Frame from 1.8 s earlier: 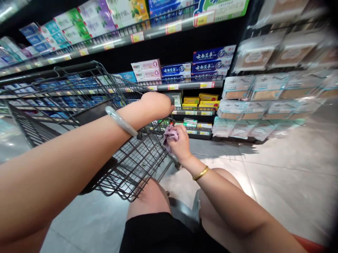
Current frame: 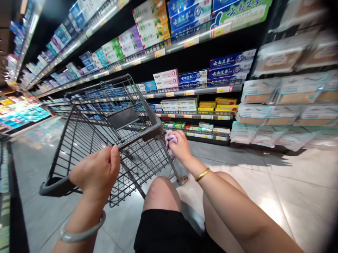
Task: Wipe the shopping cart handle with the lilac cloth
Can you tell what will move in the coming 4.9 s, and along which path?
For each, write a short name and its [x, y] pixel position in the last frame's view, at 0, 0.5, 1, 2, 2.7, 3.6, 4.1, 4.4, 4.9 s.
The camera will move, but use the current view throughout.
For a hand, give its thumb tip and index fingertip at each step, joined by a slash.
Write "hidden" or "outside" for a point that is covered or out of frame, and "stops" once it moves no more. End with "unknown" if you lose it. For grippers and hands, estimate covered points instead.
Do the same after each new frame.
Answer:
black wire shopping cart: [111, 137] [112, 138] [121, 133] [113, 133] [98, 149] [86, 157] [88, 147] [97, 137] [102, 142]
lilac cloth: [171, 139] [170, 145] [168, 144] [161, 141] [165, 146] [165, 151] [163, 128] [163, 140] [160, 129]
left hand: [114, 150]/[111, 160] [160, 121]/[151, 127] [154, 126]/[145, 135] [148, 158]/[141, 173] [152, 164]/[145, 178] [148, 163]/[146, 172] [148, 141]/[149, 147] [148, 126]/[148, 130] [148, 125]/[147, 131]

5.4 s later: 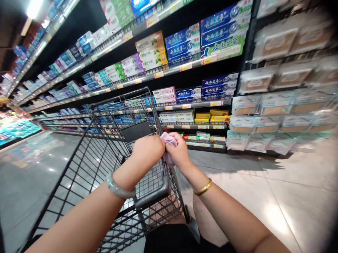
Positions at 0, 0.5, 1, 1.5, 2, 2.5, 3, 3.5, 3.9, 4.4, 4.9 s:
black wire shopping cart: [121, 158] [123, 159] [124, 168] [119, 171] [119, 169] [119, 168] [120, 166] [118, 165] [114, 167] [112, 169] [112, 171]
lilac cloth: [168, 143] [169, 148] [171, 146] [167, 132] [157, 129] [154, 133] [155, 132] [151, 124] [155, 129] [156, 150] [158, 148]
left hand: [158, 145]/[157, 148] [158, 146]/[156, 149] [161, 147]/[161, 149] [163, 147]/[163, 150] [162, 148]/[164, 151] [163, 150]/[165, 151] [163, 149]/[166, 150] [164, 149]/[166, 151] [161, 147]/[163, 149] [169, 170]/[159, 171] [164, 180]/[160, 174]
right hand: [165, 146]/[166, 141] [165, 147]/[165, 144] [165, 145]/[166, 141] [164, 136]/[164, 131] [158, 131]/[154, 131] [154, 134]/[149, 136] [157, 137]/[147, 137] [157, 127]/[149, 127] [161, 131]/[152, 127] [159, 151]/[145, 148] [162, 157]/[152, 149]

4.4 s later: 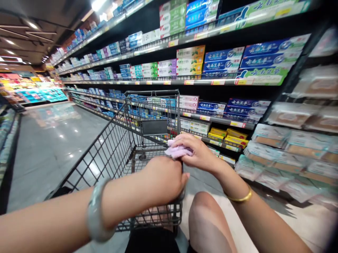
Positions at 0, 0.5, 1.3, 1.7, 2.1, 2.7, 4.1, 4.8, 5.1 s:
black wire shopping cart: [137, 155] [137, 157] [138, 152] [135, 147] [130, 146] [124, 142] [131, 149] [133, 149] [130, 148]
lilac cloth: [178, 150] [183, 150] [178, 161] [169, 160] [157, 159] [147, 150] [136, 167] [145, 161] [144, 159]
left hand: [188, 173]/[176, 170] [181, 181]/[175, 173] [170, 176]/[165, 174] [156, 173]/[153, 169] [140, 171]/[138, 168] [140, 148]/[137, 144] [110, 177]/[101, 185] [130, 161]/[128, 163] [134, 157]/[129, 166]
right hand: [180, 152]/[170, 146] [183, 159]/[179, 148] [177, 167]/[178, 156] [167, 165]/[169, 155] [156, 164]/[157, 155] [144, 156]/[145, 147] [138, 169]/[133, 165] [150, 164]/[143, 158] [150, 160]/[143, 155]

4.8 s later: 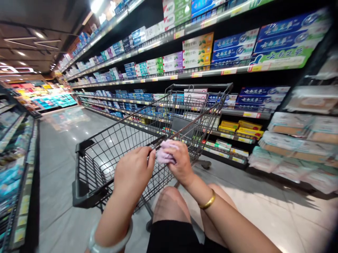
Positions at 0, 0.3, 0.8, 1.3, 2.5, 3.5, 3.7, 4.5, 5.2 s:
lilac cloth: [166, 153] [165, 150] [171, 138] [177, 127] [166, 153] [166, 167] [175, 148] [185, 143] [191, 134]
left hand: [152, 152]/[150, 154] [155, 149]/[149, 158] [156, 148]/[150, 158] [156, 148]/[150, 158] [156, 149]/[150, 158] [156, 148]/[150, 158] [156, 148]/[149, 158] [177, 131]/[173, 131] [180, 133]/[173, 138]
right hand: [170, 156]/[165, 149] [170, 152]/[164, 146] [170, 141]/[166, 135] [175, 130]/[172, 125] [167, 160]/[164, 156] [169, 167]/[163, 166] [175, 153]/[173, 150] [185, 145]/[182, 141] [191, 137]/[190, 132]

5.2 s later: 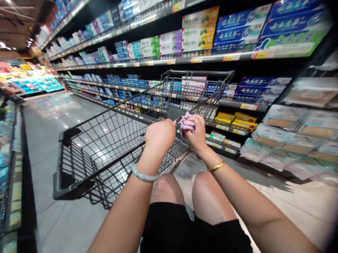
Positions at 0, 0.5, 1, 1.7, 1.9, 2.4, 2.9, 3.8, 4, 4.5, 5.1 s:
black wire shopping cart: [140, 130] [142, 131] [140, 132] [140, 129] [146, 127] [154, 128] [155, 126] [152, 129] [151, 127] stops
lilac cloth: [186, 124] [187, 131] [193, 128] [193, 130] [202, 121] [223, 116] [216, 129] [233, 112] [231, 109] [207, 126] [180, 152]
left hand: [175, 123]/[168, 128] [175, 123]/[168, 128] [175, 124]/[168, 130] [169, 130]/[160, 136] [165, 132]/[156, 138] [162, 133]/[150, 140] [163, 131]/[150, 137] [200, 115]/[190, 120] stops
right hand: [187, 127]/[186, 122] [188, 132]/[188, 127] [193, 127]/[194, 123] [194, 132]/[194, 128] [202, 126]/[204, 122] [223, 117]/[226, 112] [214, 131]/[215, 126] [233, 113]/[234, 109] [232, 110]/[235, 103] [206, 131]/[205, 126] [181, 156]/[176, 152]

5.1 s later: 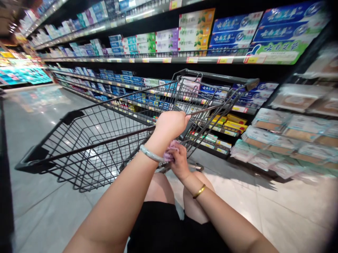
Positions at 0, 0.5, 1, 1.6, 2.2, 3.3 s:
black wire shopping cart: [143, 123] [140, 127] [140, 122] [147, 127] [148, 120] [152, 122]
lilac cloth: [171, 151] [177, 150] [199, 127] [220, 117] [238, 105] [184, 146]
left hand: [189, 116]/[181, 119] [189, 117]/[180, 121] [186, 118]/[176, 121] [172, 120]/[161, 124] [203, 114]/[194, 118] [201, 114]/[193, 117]
right hand: [171, 155]/[167, 151] [180, 152]/[174, 148] [199, 132]/[197, 128] [221, 118]/[223, 114] [235, 109]/[241, 104] [185, 152]/[180, 148]

